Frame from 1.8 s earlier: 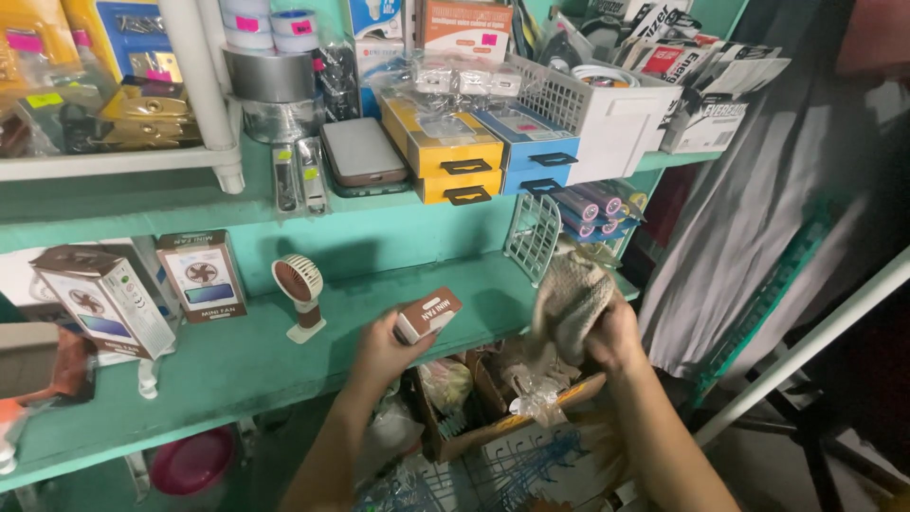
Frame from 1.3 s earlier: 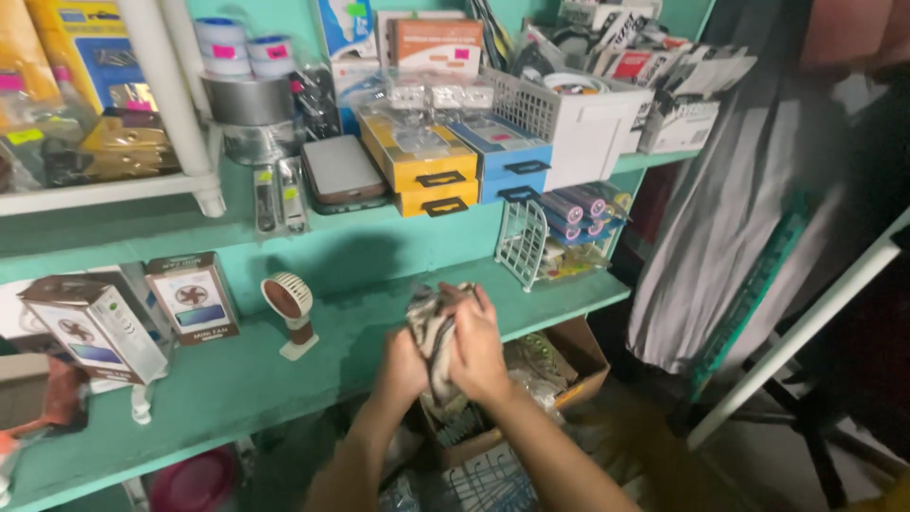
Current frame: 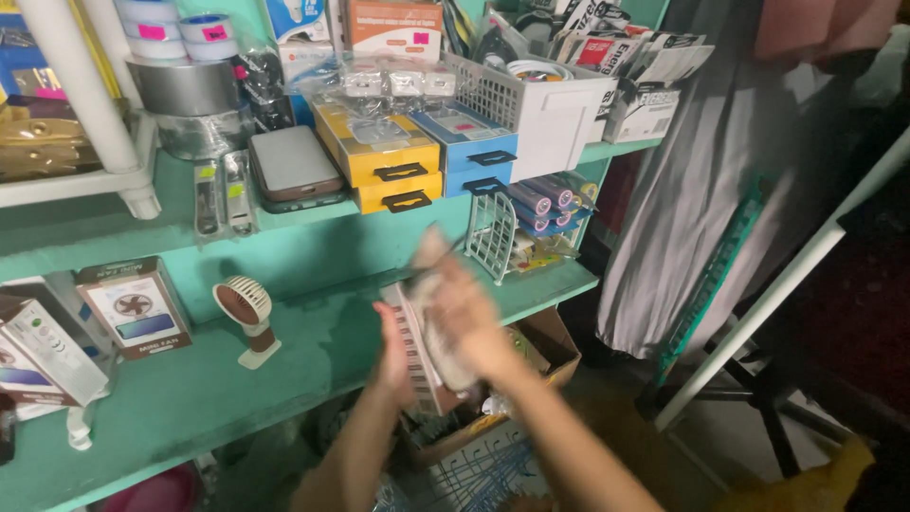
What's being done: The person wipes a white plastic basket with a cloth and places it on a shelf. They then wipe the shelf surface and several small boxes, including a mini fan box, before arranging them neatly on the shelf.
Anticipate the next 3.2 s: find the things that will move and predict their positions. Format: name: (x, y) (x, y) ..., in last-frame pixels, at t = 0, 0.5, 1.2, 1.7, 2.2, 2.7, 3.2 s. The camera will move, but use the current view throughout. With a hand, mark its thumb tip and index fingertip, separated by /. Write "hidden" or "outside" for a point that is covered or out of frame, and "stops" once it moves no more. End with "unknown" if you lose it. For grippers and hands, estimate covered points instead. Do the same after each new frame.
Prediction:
beige cleaning cloth: (438, 316) (410, 287) (401, 392) (461, 396) (482, 285) (431, 428) (519, 346)
brown and white mini fan box: (412, 351) (399, 340) (413, 316) (426, 338) (455, 346) (420, 330) (453, 336)
left hand: (371, 307)/(430, 300) (379, 313)/(419, 297) (357, 296)/(403, 280) (385, 296)/(411, 300) (440, 321)/(451, 320) (401, 310)/(389, 295) (453, 359)/(432, 315)
right hand: (444, 305)/(449, 267) (405, 340)/(393, 287) (432, 412)/(421, 392) (468, 342)/(477, 297) (488, 302)/(466, 295) (451, 352)/(422, 344) (531, 336)/(510, 322)

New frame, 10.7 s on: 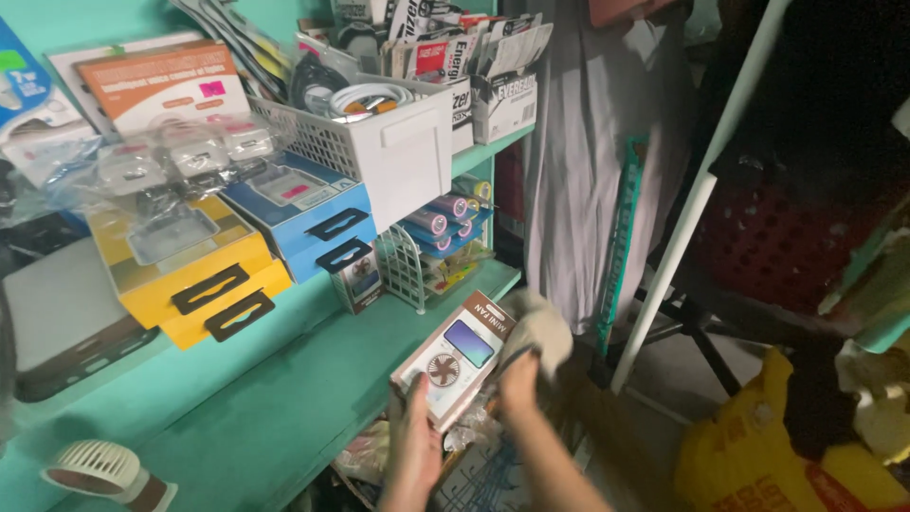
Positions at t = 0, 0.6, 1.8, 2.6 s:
beige cleaning cloth: (536, 330) (522, 375) (488, 381) (517, 433)
brown and white mini fan box: (454, 360) (448, 397) (460, 446) (472, 401)
left hand: (418, 379)/(411, 367) (412, 375)/(401, 376) (432, 396)/(458, 402) (456, 388)/(401, 354)
right hand: (509, 345)/(505, 329) (524, 388)/(531, 364) (468, 388)/(465, 356) (496, 469)/(507, 419)

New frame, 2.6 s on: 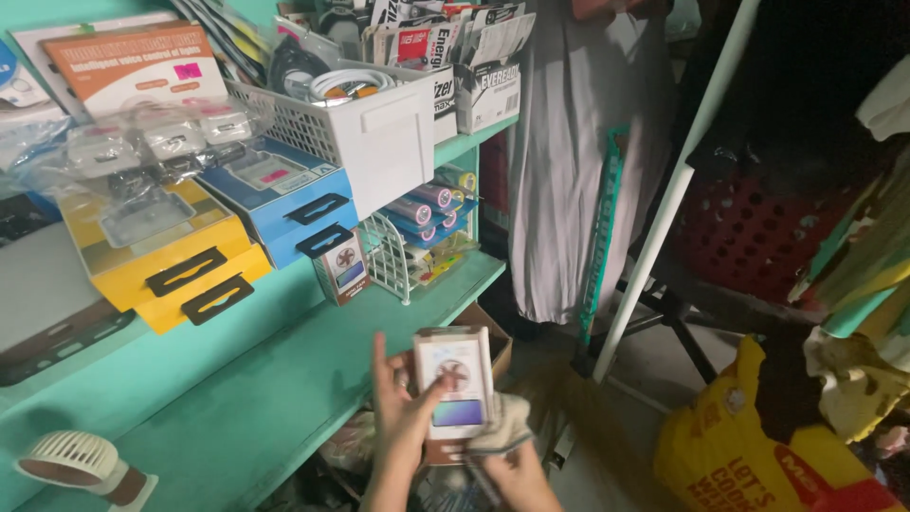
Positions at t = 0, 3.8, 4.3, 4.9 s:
beige cleaning cloth: (500, 424) (444, 447) (417, 434) (464, 411)
brown and white mini fan box: (455, 391) (354, 270) stops
brown and white mini fan box: hidden outside (346, 387) (408, 402)
left hand: (439, 378)/(385, 345) outside (373, 414)/(290, 374) (418, 410)/(362, 361)
right hand: (479, 458)/(490, 410) (447, 451)/(452, 420) (397, 411)/(392, 361) (436, 381)/(435, 362)

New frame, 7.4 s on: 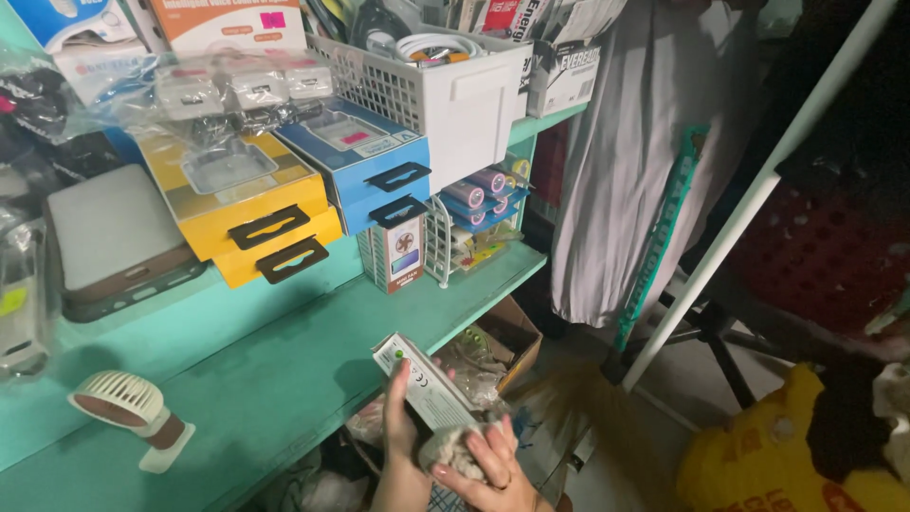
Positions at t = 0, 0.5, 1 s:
beige cleaning cloth: (455, 449) (506, 389) (481, 359)
brown and white mini fan box: (424, 387) (425, 415) (465, 428)
left hand: (402, 366)/(415, 358) (383, 400)/(412, 380) (461, 402)/(441, 347)
right hand: (461, 470)/(444, 465) (523, 442)/(515, 406) (489, 396)/(475, 374)

